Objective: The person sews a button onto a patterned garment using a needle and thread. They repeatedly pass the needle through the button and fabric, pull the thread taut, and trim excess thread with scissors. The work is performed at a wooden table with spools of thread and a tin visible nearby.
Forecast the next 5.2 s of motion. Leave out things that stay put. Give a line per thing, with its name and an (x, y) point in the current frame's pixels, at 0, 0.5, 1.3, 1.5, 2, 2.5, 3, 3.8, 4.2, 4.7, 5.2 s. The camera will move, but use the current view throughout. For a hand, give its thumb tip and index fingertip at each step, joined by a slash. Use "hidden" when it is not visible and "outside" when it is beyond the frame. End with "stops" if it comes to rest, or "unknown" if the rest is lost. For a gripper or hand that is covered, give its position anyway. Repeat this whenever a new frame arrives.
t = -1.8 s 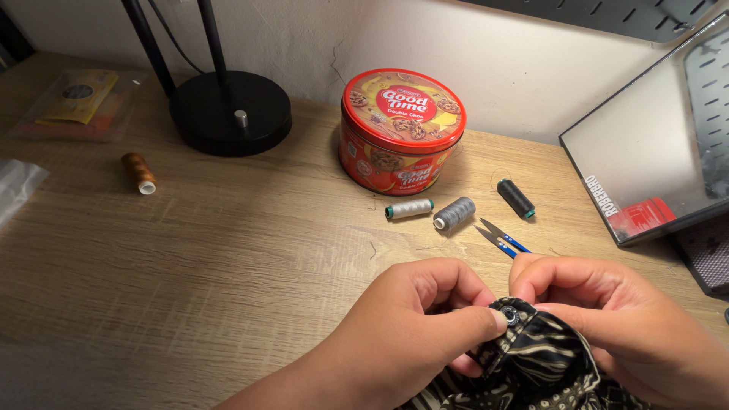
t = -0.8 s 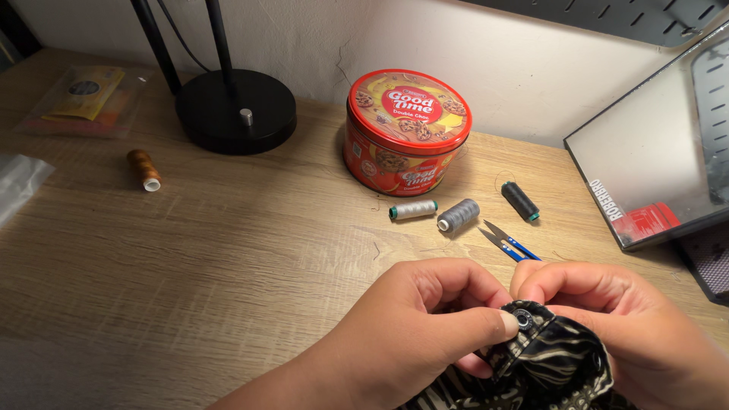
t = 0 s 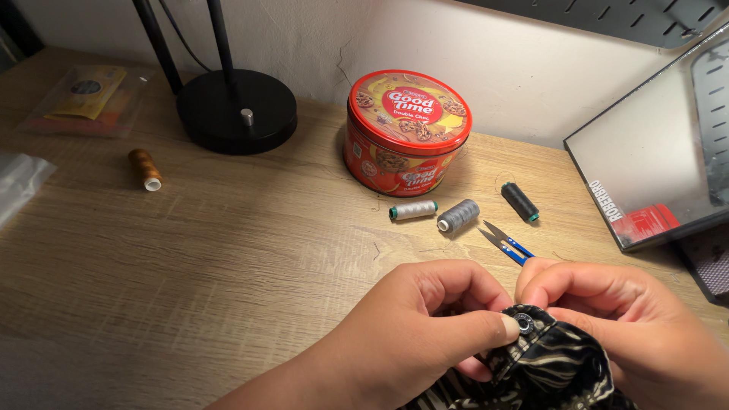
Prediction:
black patterned garment with button: (549, 369) (579, 374) (617, 362) (621, 366) (628, 358) (614, 360) (601, 353) (602, 356) (604, 359) (564, 388) (543, 385)
sewing needle with thread: hidden (557, 303) (576, 343) (583, 356) (656, 335) (593, 358) (570, 361) (575, 361) hidden hidden hidden
left hand: (509, 329)/(507, 323) (526, 363)/(523, 350) (568, 356)/(584, 352) (584, 360)/(594, 360) (595, 351)/(577, 375) (570, 365)/(568, 353) (558, 344)/(568, 346) (556, 358)/(565, 344) (552, 363)/(580, 362) (546, 363)/(546, 356) (533, 346)/(531, 349)
right hand: (551, 317)/(537, 321) (595, 285)/(580, 279) (626, 362)/(613, 348) (609, 358)/(612, 346) outside (615, 356)/(626, 340) (605, 391)/(599, 354) (604, 381)/(605, 351) (610, 370)/(592, 353) (573, 332)/(567, 348) (559, 327)/(552, 336)

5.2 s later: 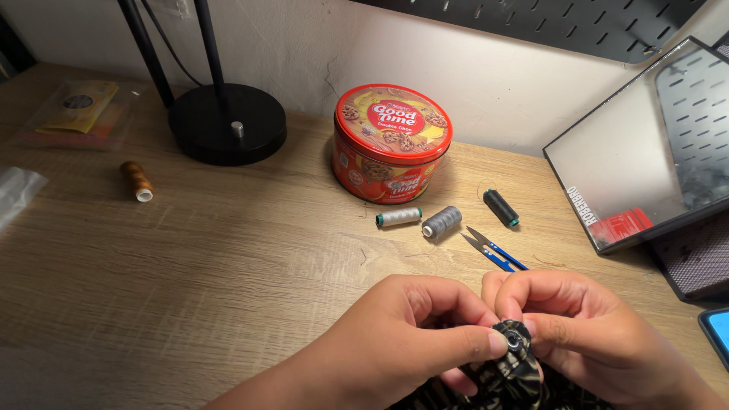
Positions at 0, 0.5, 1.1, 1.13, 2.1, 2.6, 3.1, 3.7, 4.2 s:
black patterned garment with button: (510, 378) (503, 369) (488, 366) (487, 366) (490, 369) (480, 363) (480, 363) (476, 365) (473, 367)
sewing needle with thread: hidden hidden hidden hidden (556, 330) (544, 334) (494, 313) (479, 310) (477, 311)
left hand: (499, 342)/(499, 345) (491, 330)/(485, 330) (476, 310)/(474, 315) (477, 310)/(475, 317) (462, 309)/(459, 309) (458, 306)/(458, 306) (461, 316)/(448, 311) unknown
right hand: (527, 325)/(522, 334) (523, 302)/(504, 277) (491, 321)/(497, 303) (492, 322)/(497, 302) (574, 317)/(565, 307) (567, 329)/(559, 315) (522, 335)/(511, 312) (507, 335)/(495, 308) (502, 336)/(496, 312)

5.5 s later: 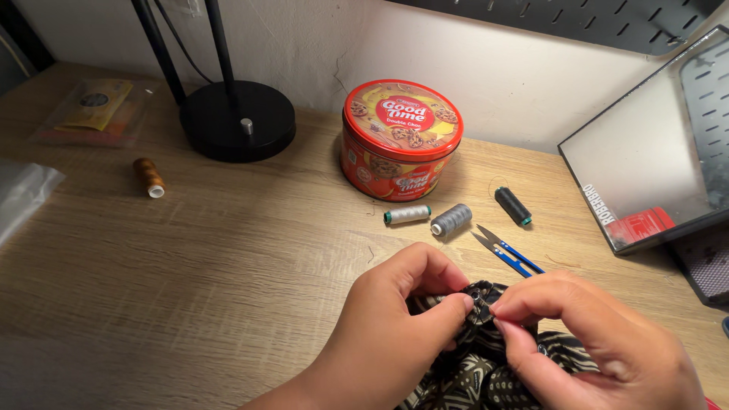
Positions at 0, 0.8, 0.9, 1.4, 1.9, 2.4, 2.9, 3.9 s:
black patterned garment with button: (481, 359) (519, 372) (519, 374) (519, 378) (518, 379) (507, 374) (511, 371) (514, 375)
sewing needle with thread: (487, 307) (508, 274) (510, 270) (520, 253) (525, 259) (528, 263) hidden hidden
left hand: (469, 305)/(464, 296) (498, 329)/(498, 313) (500, 332)/(498, 315) (500, 337)/(500, 320) (501, 336)/(500, 325) (484, 320)/(483, 314) (487, 329)/(486, 325) (482, 334)/(476, 331)
right hand: (510, 334)/(511, 314) (525, 302)/(510, 309) (523, 308)/(510, 313) (543, 255)/(528, 267) (548, 257)/(540, 262) (557, 262)/(539, 256) (520, 296)/(509, 292) (522, 320)/(512, 326)

